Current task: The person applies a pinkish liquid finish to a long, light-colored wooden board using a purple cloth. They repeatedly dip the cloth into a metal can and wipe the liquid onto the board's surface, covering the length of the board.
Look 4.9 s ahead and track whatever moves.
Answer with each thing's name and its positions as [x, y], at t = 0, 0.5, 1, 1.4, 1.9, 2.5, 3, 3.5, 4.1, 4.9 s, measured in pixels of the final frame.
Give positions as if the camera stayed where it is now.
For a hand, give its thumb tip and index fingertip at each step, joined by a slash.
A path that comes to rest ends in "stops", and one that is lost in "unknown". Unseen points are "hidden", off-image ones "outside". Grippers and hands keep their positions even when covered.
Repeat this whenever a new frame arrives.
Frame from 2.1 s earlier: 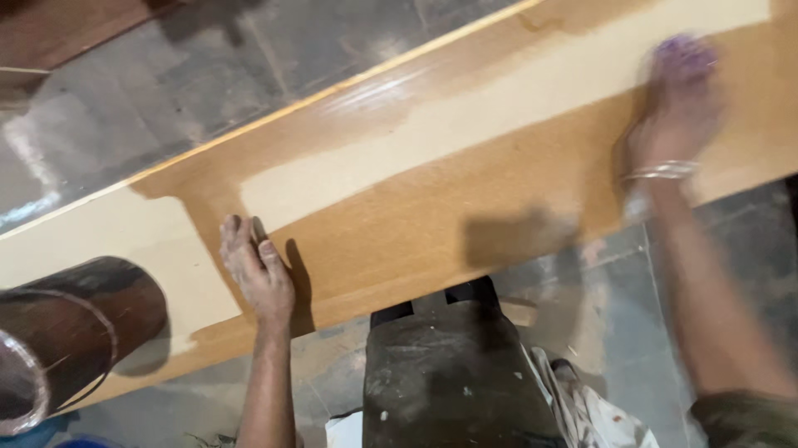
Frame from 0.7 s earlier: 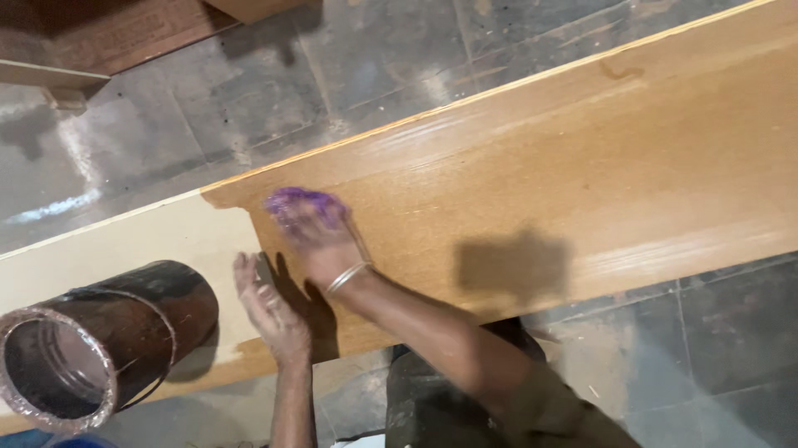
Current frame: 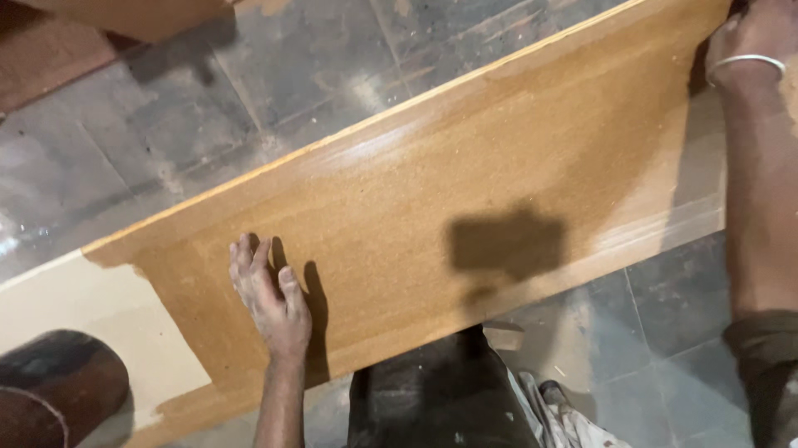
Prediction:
purple cloth: [190, 240] [174, 231] outside outside [296, 376] [210, 381] [478, 300] outside [331, 291] [113, 315]
brown stained metal can: [52, 392] [52, 392] [52, 392] [52, 392] [52, 392] [52, 392] [40, 371] [204, 376] [341, 259] [379, 256]
left hand: [287, 272]/[266, 246] [186, 338]/[150, 311] [347, 260]/[304, 230] [356, 281]/[329, 251] [214, 413]/[197, 384] outside [37, 447]/[15, 436] outside/[90, 446] [270, 352]/[219, 306] [62, 394]/[64, 360]
right hand: [729, 27]/[723, 3] [193, 255]/[158, 228] [706, 30]/outside [774, 187]/outside [312, 400]/[276, 387] [233, 389]/[180, 386] [472, 306]/[475, 278] outside [332, 290]/[309, 258] [113, 322]/[124, 292]

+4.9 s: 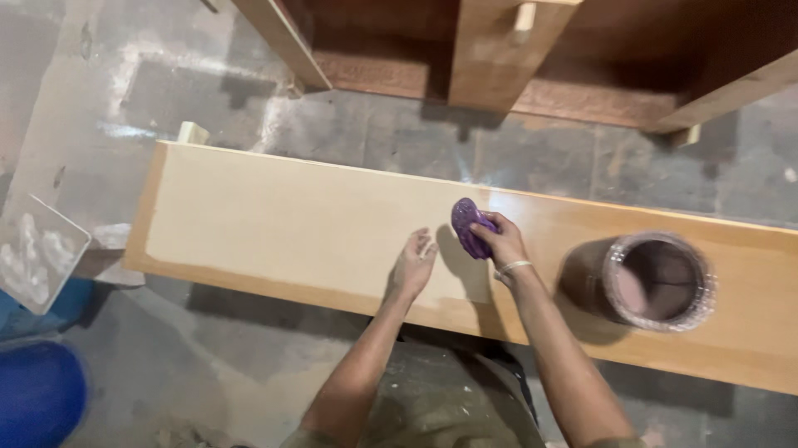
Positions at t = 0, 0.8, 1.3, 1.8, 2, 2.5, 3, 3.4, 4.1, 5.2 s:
purple cloth: [471, 228] [417, 183] [365, 179] [172, 136] [207, 147] [182, 141] [168, 150] [166, 208] [153, 220] [133, 247]
left hand: [435, 250]/[425, 234] [336, 198]/[333, 176] [319, 196]/[314, 176] [165, 191]/[152, 176] [167, 193]/[153, 177] [125, 189]/[122, 176] [107, 209]/[132, 207] [113, 214]/[133, 212] [113, 211]/[139, 210] [86, 219]/[128, 216]
right hand: [480, 230]/[483, 220] [414, 202]/[411, 178] [359, 200]/[355, 178] [171, 157]/[164, 139] [203, 165]/[194, 149] [186, 170]/[174, 151] [171, 171]/[159, 157] [167, 205]/[166, 195] [155, 229]/[148, 219] [146, 239]/[126, 234]

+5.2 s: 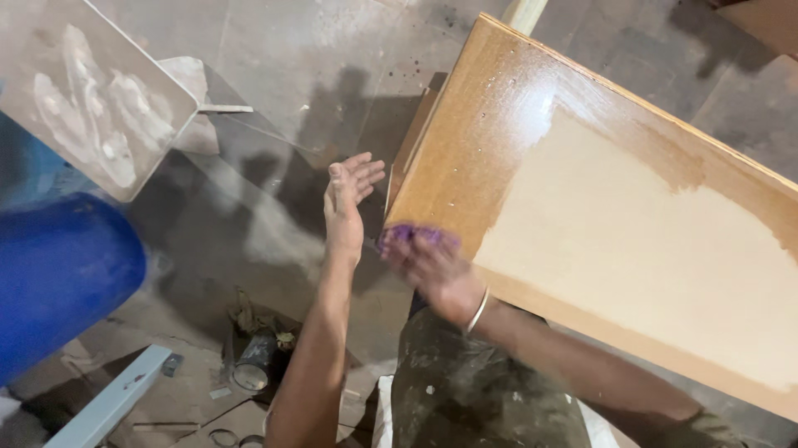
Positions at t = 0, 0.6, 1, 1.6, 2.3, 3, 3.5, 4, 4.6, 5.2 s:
purple cloth: [418, 240] [426, 233] [688, 345] outside outside outside [673, 304] outside [544, 235] [749, 288]
left hand: [334, 169]/[369, 156] [345, 208]/[356, 188] [623, 263]/[605, 221] outside outside [717, 285]/[748, 257] [681, 237]/[705, 209] [686, 244]/[706, 212] [490, 132]/[478, 104] [438, 140]/[413, 112]
right hand: [437, 230]/[403, 213] [429, 249]/[421, 214] [665, 367]/[680, 338] outside outside outside [661, 328]/[675, 304] [768, 376]/[795, 359] [527, 271]/[534, 234] [707, 308]/[738, 284]

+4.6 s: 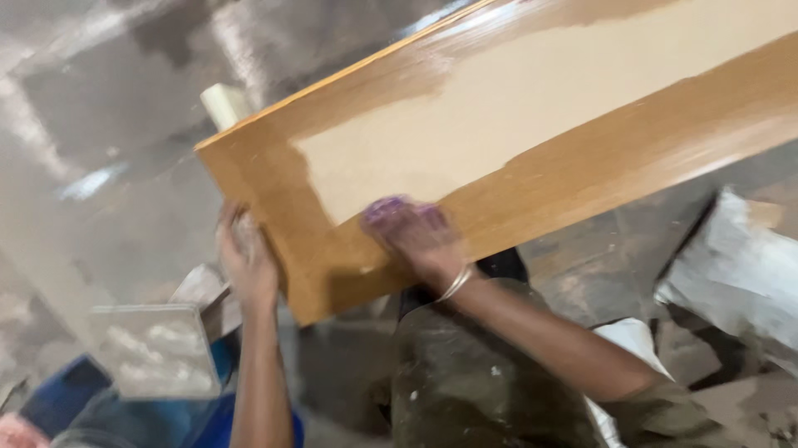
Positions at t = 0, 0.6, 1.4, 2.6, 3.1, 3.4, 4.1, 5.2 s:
purple cloth: [397, 214] [614, 80] outside outside [245, 159] outside outside [264, 173]
left hand: [251, 217]/[238, 202] [251, 239]/[230, 233] [362, 206]/[340, 186] [360, 199]/[330, 181] [299, 233]/[247, 230] [413, 165]/[369, 140] [540, 137]/[520, 99] [286, 330]/[285, 309]
right hand: [414, 248]/[385, 222] [604, 126]/[598, 87] [787, 16]/outside outside [259, 183]/[225, 157] [555, 34]/outside outside [283, 206]/[247, 197]

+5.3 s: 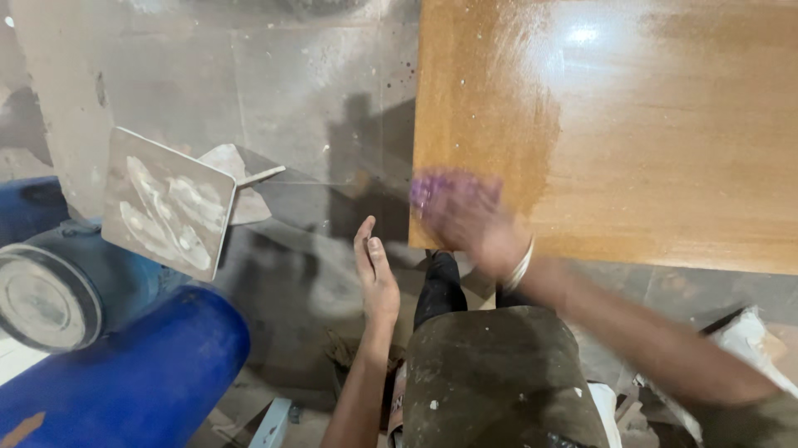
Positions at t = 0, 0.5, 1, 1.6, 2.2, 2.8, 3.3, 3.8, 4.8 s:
purple cloth: [451, 193] [462, 9] [752, 219] outside [748, 122] [745, 90] [614, 19] outside outside
left hand: [373, 239]/[372, 218] [374, 240]/[379, 219] [513, 216]/[491, 176] [579, 222]/[551, 187] [685, 208]/[633, 153] [570, 185]/[531, 154] [621, 122]/[581, 90] outside outside
right hand: [446, 207]/[414, 184] [454, 75]/[431, 26] [727, 253]/[748, 214] outside [722, 167]/[734, 126] [706, 128]/[728, 85] [605, 60]/[590, 13] outside outside

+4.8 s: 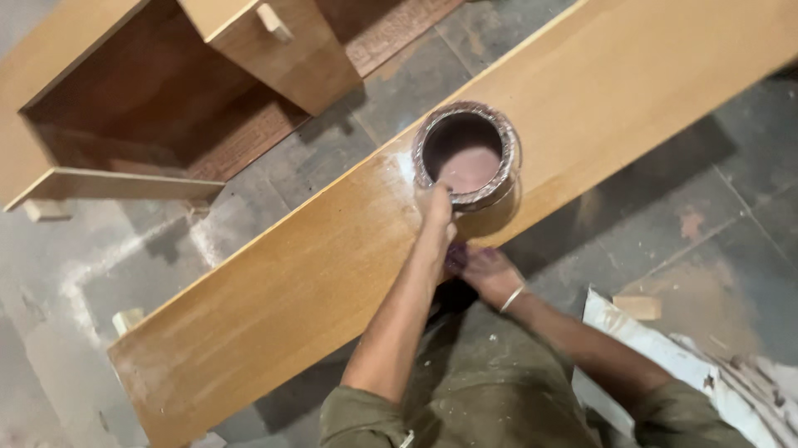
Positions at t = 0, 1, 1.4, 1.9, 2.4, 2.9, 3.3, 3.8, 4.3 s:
purple cloth: [456, 259] [515, 215] [750, 35] [528, 91] [473, 89] [538, 70] [545, 41] [464, 122] outside
brown stained metal can: [468, 158] [447, 337] [484, 286] [549, 294] [578, 331] [543, 258] [516, 256] [483, 294] [520, 232]
left hand: [450, 183]/[437, 170] [477, 357]/[442, 348] [538, 289]/[499, 273] [611, 267]/[565, 271] [616, 277]/[569, 285] [600, 235]/[550, 242] [546, 244]/[504, 244] [515, 269]/[471, 267] [596, 201]/[541, 196]
right hand: [470, 279]/[455, 265] [534, 242]/[504, 225] [749, 74]/[744, 39] [540, 110]/[519, 96] [483, 101]/[456, 95] [542, 80]/[527, 79] [551, 60]/[538, 41] [486, 130]/[461, 126] outside

